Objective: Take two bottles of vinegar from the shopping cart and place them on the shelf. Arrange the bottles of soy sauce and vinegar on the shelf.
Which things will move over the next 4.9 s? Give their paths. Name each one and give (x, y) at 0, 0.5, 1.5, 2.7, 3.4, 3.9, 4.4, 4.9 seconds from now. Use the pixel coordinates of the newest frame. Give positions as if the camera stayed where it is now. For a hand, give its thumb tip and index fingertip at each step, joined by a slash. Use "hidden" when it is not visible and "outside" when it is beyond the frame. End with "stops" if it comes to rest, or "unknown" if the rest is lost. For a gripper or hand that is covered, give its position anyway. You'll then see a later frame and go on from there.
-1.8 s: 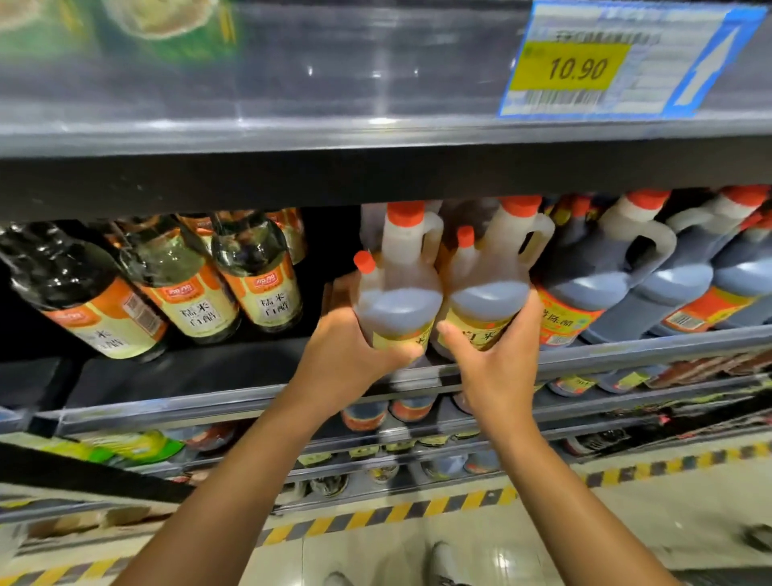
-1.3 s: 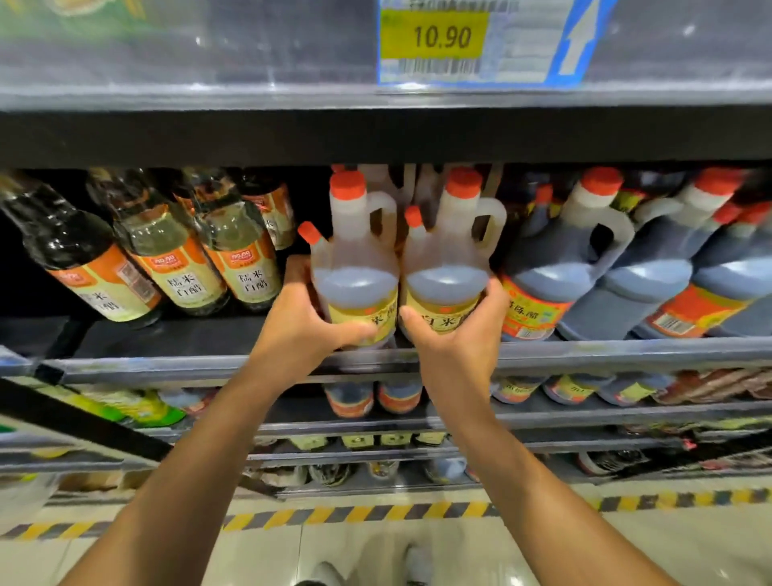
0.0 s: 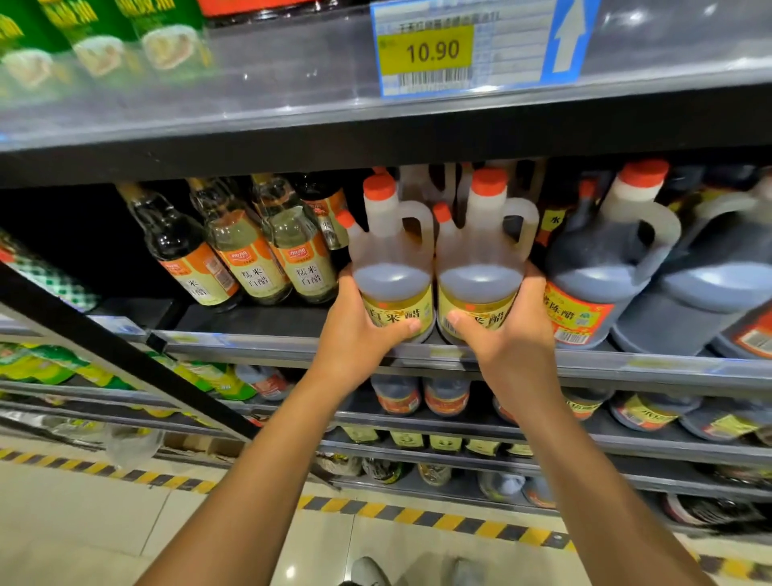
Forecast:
dark vinegar jug with yellow-orange label: (600, 268) (600, 268) (600, 268) (592, 269) (603, 269) (579, 269) (592, 270) (591, 271)
dark vinegar jug with yellow-orange label: (706, 280) (706, 280) (706, 280) (715, 265) (697, 264) (681, 262) (671, 262) (720, 272)
left hand: (418, 323)/(378, 280) (426, 318)/(378, 287) (394, 345)/(379, 319) (621, 313)/(536, 274) (651, 309)/(550, 276) (619, 304)/(531, 285) (614, 329)/(551, 319) (681, 388)/(643, 311)
right hand: (449, 313)/(496, 276) (451, 313)/(500, 291) (633, 309)/(654, 290) (687, 327)/(754, 260) (679, 336)/(729, 274) (683, 339)/(708, 270) (649, 315)/(678, 282) (724, 373)/(735, 288)

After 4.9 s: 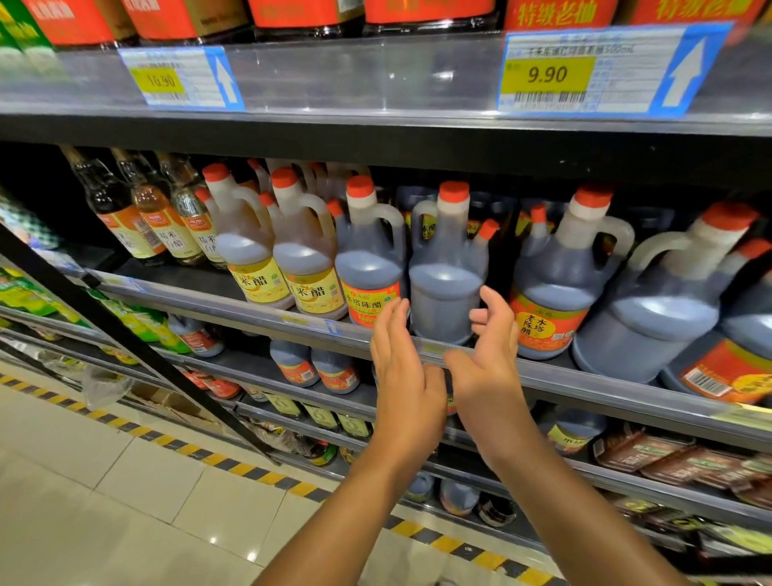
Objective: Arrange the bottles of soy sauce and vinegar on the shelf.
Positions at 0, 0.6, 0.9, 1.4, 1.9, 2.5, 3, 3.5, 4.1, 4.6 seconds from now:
dark vinegar jug with orange label: (556, 284) (556, 284) (556, 284) (556, 284) (556, 284) (556, 284) (556, 284) (556, 284) (551, 276) (527, 285)
left hand: (425, 363)/(401, 296) (426, 370)/(412, 291) (439, 358)/(416, 288) (454, 345)/(416, 286) (453, 343)/(411, 282) (439, 353)/(409, 280) (430, 369)/(411, 285) (459, 437)/(494, 364) (459, 416)/(495, 352) (394, 413)/(445, 348)
right hand: (453, 355)/(478, 290) (447, 337)/(467, 281) (455, 329)/(486, 265) (443, 332)/(487, 266) (438, 335)/(467, 280) (450, 333)/(476, 277) (444, 333)/(469, 278) (534, 323)/(538, 273) (556, 204)/(590, 181) (535, 221)/(535, 186)

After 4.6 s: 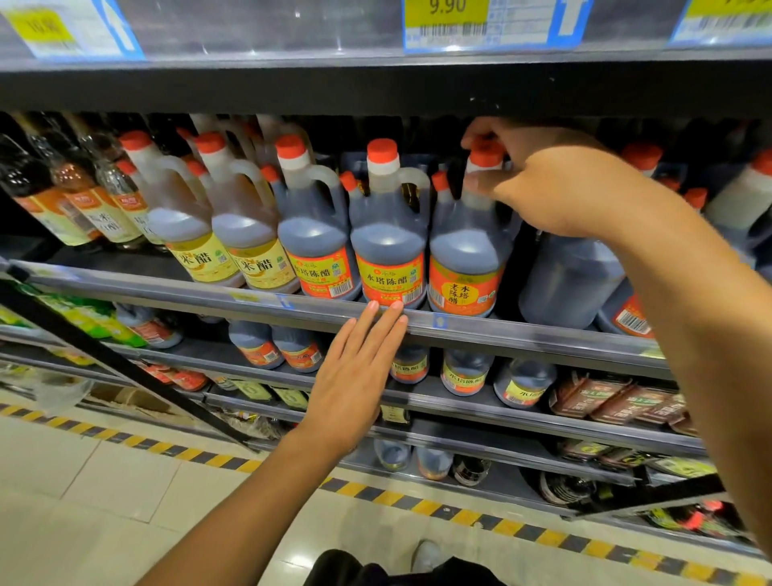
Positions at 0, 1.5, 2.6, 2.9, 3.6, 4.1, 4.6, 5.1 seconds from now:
dark vinegar jug with orange label: (573, 268) (586, 255) (578, 250) (564, 248) stops
dark vinegar jug with orange label: (637, 296) (637, 296) (637, 296) (637, 296) (687, 262) (659, 258) stops
dark vinegar jug with orange label: (730, 230) (730, 230) (730, 230) (730, 230) (730, 230) (730, 230) outside outside
left hand: (352, 381)/(397, 312) (470, 391)/(494, 334) (469, 400)/(494, 345) (443, 388)/(494, 338) (530, 400)/(553, 355) (525, 415)/(554, 375) (560, 412)/(564, 369) (511, 382)/(575, 350)
right hand: (467, 173)/(468, 138) (580, 161)/(630, 161) (590, 169)/(613, 164) (579, 162)/(602, 151) (767, 202)/(752, 146) (711, 197)/(702, 165) outside outside

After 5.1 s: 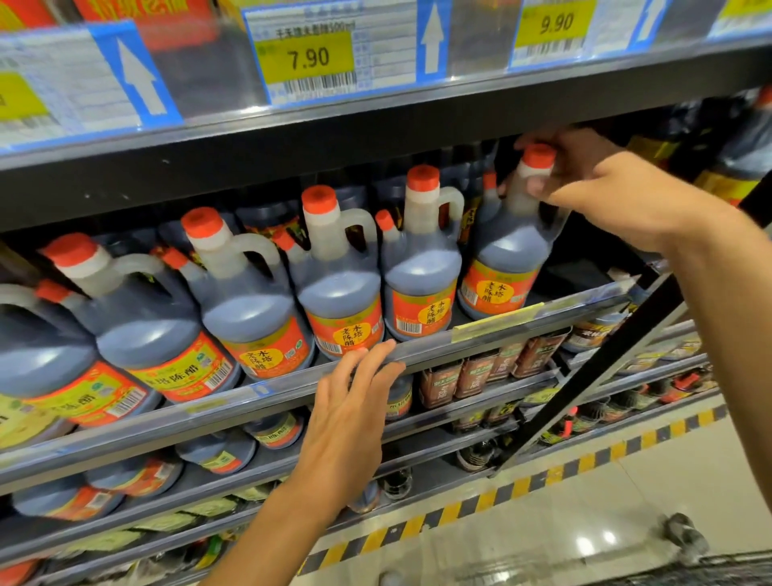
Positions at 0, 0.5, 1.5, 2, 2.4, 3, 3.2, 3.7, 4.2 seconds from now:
metal wire shopping cart: (663, 575) (663, 575) (663, 575) (663, 575) (663, 575) outside outside outside outside
left hand: (356, 417)/(394, 365) (373, 431)/(391, 360) (406, 479)/(414, 408) outside outside outside/(677, 569) outside/(704, 557) (767, 538)/outside outside
right hand: (521, 193)/(509, 160) (513, 187)/(510, 168) (510, 460)/(557, 400) outside outside outside outside outside outside

